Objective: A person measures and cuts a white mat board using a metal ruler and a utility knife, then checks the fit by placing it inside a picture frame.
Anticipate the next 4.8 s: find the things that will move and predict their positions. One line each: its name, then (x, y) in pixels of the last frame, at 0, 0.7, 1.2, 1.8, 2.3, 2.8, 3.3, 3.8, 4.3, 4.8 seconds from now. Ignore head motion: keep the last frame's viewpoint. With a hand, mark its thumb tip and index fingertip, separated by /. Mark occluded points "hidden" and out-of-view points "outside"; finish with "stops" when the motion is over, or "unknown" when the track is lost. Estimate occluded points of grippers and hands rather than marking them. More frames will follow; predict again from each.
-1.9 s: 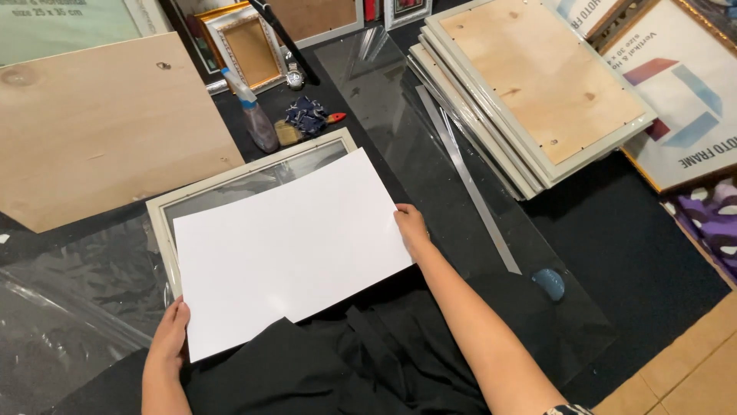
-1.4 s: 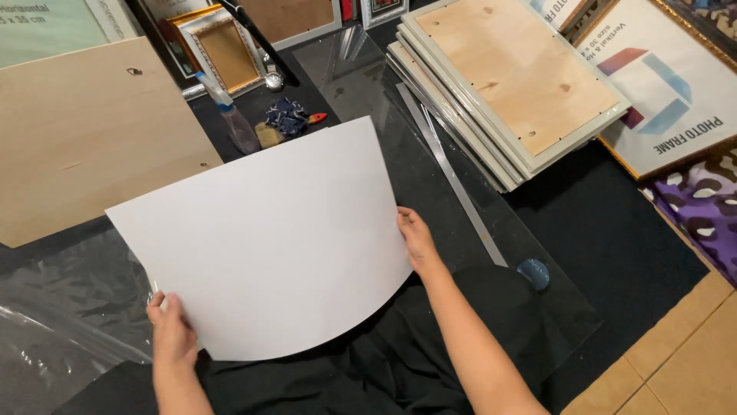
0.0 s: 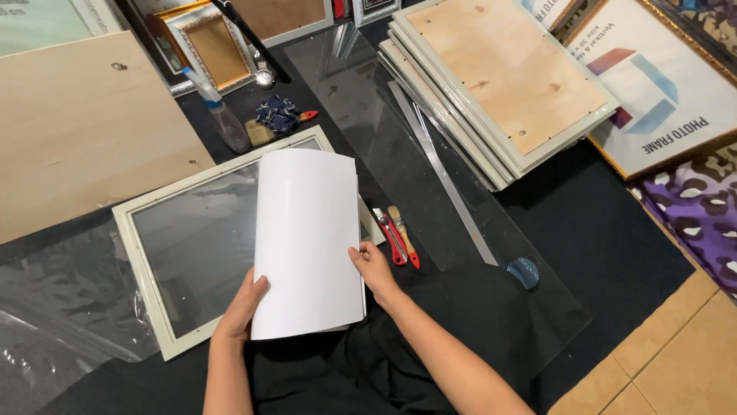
white mat board sheet: (307, 244) (305, 217) (319, 231) (363, 182) (374, 174) (366, 185) stops
long metal ruler: (443, 175) (443, 175) (443, 175) (443, 175) (443, 175) (443, 175) (443, 175) (443, 175) (435, 180) (424, 168)
left hand: (267, 281)/(265, 265) (271, 249)/(257, 244) (288, 251)/(271, 254) (360, 211)/(320, 202) (378, 189)/(345, 161) (399, 193)/(400, 173) (403, 197)/(399, 173) stops
right hand: (352, 252)/(351, 252) (346, 222)/(353, 213) (358, 233)/(363, 224) (403, 186)/(408, 176) (406, 185)/(413, 180) (404, 194)/(412, 181) (410, 191)/(406, 180) (412, 191)/(407, 180) (446, 211)/(458, 210) (426, 204)/(442, 199)

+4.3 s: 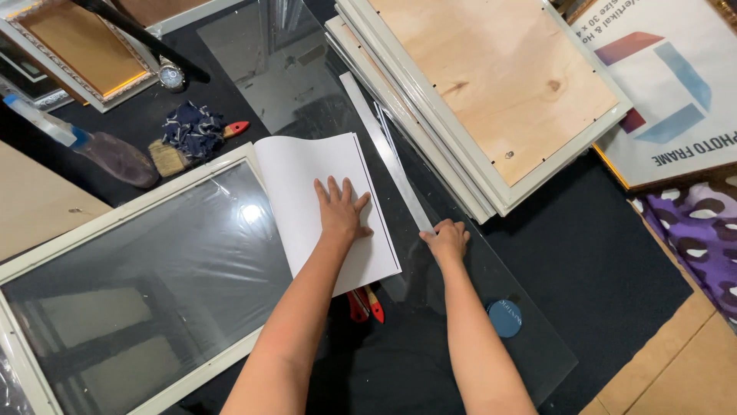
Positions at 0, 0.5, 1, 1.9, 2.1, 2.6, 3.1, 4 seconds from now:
long metal ruler: (410, 201) (394, 193) (388, 183) (389, 185) (369, 197) stops
right hand: (424, 234)/(438, 231) (399, 233)/(418, 223) (389, 228)/(414, 214) (401, 228)/(414, 219) (386, 241)/(398, 229) (389, 254)/(398, 238) (416, 280)/(416, 262) (412, 317)/(419, 296)

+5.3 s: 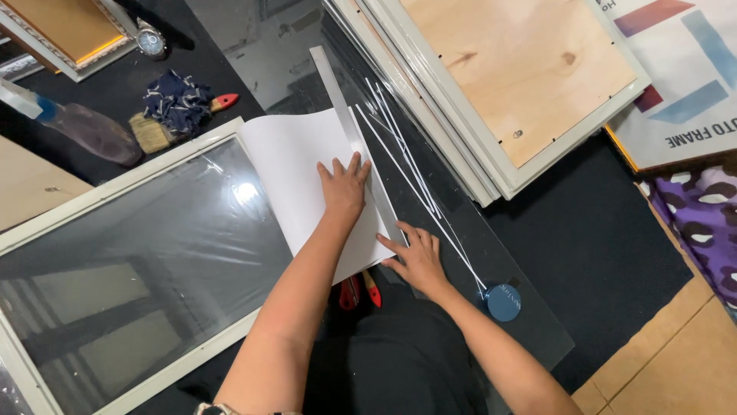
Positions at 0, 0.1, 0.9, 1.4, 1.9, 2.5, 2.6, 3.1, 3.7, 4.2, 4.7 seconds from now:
white mat board sheet: (314, 193) (314, 189) (306, 170) stops
long metal ruler: (367, 174) (365, 171) (353, 156) (356, 157) (355, 156) (355, 155) (355, 155) (355, 155) (356, 161) stops
red utility knife: (349, 292) (349, 292) (349, 292) (349, 292) (349, 292) (349, 292) (349, 292) (349, 292) (349, 292) (370, 280) (393, 267)
left hand: (356, 200)/(365, 164) (356, 196)/(364, 160) (345, 182)/(347, 142) (346, 182)/(349, 141) (346, 182)/(349, 141) (345, 182)/(349, 141) (345, 183)/(348, 141) (346, 181)/(348, 142) (357, 180)/(347, 143) (360, 180)/(345, 138) (357, 179)/(343, 138)
right hand: (383, 262)/(376, 237) (382, 258)/(375, 234) (387, 233)/(392, 214) (388, 236)/(391, 221) (389, 236)/(392, 220) (388, 237)/(393, 223) (388, 237)/(394, 223) (388, 236)/(395, 225) (372, 256)/(383, 235) (338, 296)/(348, 268) (403, 280)/(405, 273)

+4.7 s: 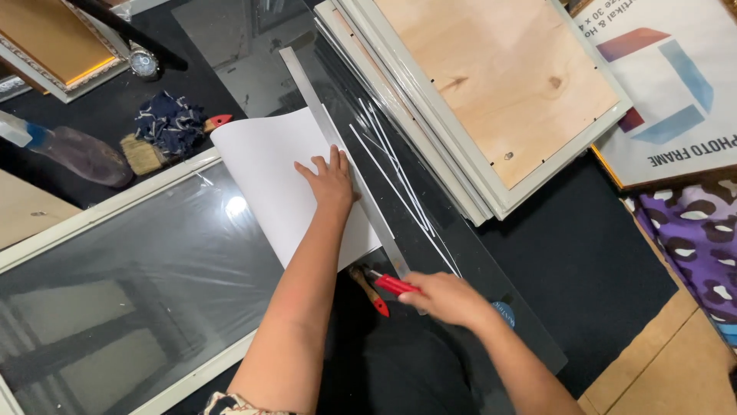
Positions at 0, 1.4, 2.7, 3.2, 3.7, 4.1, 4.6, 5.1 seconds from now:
red utility knife: (395, 285) (333, 116) (333, 114) (338, 126) (349, 147) (357, 165) (373, 196) (345, 123)
left hand: (355, 195)/(341, 155) (342, 182)/(343, 150) (340, 176)/(342, 150) (338, 176)/(341, 150) (337, 176)/(339, 148) (345, 182)/(340, 148) (356, 197)/(339, 150) (340, 182)/(339, 150)
right hand: (405, 298)/(406, 290) (341, 132)/(337, 111) (339, 127)/(336, 106) (344, 141)/(340, 119) (357, 162)/(353, 140) (366, 178)/(361, 157) (382, 211)/(378, 190) (348, 135)/(348, 116)

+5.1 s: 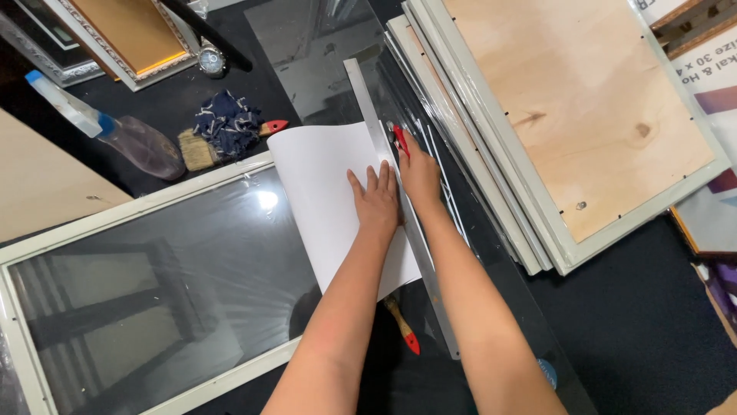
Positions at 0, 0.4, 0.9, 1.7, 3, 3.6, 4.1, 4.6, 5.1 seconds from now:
red utility knife: (401, 141) (389, 132) (394, 155) (417, 215) (393, 147) (413, 198) (425, 231) (423, 228) (425, 235)
left hand: (388, 203)/(392, 170) (386, 199)/(392, 170) (387, 197)/(390, 170) (399, 219)/(390, 171) (386, 197)/(391, 169) (392, 208)/(392, 171) (400, 222)/(392, 173) (410, 236)/(399, 189) (408, 221)/(402, 190)
right hand: (402, 154)/(404, 133) (392, 147)/(391, 124) (401, 171)/(399, 148) (424, 231)/(422, 208) (397, 162)/(396, 141) (417, 214)/(416, 190) (431, 248)/(430, 224) (430, 246)/(429, 222) (431, 253)/(430, 230)

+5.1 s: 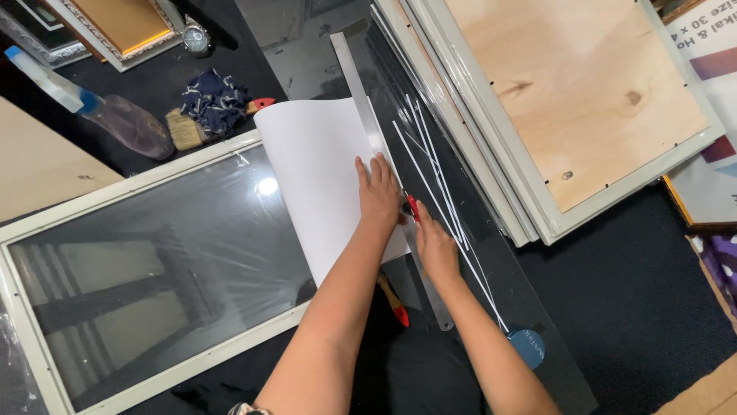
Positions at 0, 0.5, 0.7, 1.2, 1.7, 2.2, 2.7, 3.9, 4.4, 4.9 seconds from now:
red utility knife: (413, 209) (424, 234) (427, 246) (440, 278) (415, 193) (406, 183) (415, 210) (422, 205) (406, 183) (419, 218)
left hand: (395, 194)/(390, 164) (400, 217)/(389, 165) (403, 222)/(387, 165) (400, 220)/(387, 164) (400, 212)/(390, 164) (389, 188)/(389, 163) (386, 193)/(388, 161) (399, 213)/(389, 161) (390, 192)/(388, 162) (394, 204)/(388, 162)
right hand: (419, 227)/(418, 203) (429, 252)/(427, 228) (433, 264)/(432, 239) (447, 297)/(449, 272) (416, 207)/(418, 184) (408, 198)/(408, 174) (419, 228)/(419, 204) (420, 216)/(423, 191) (408, 196)/(408, 173) (422, 233)/(420, 208)

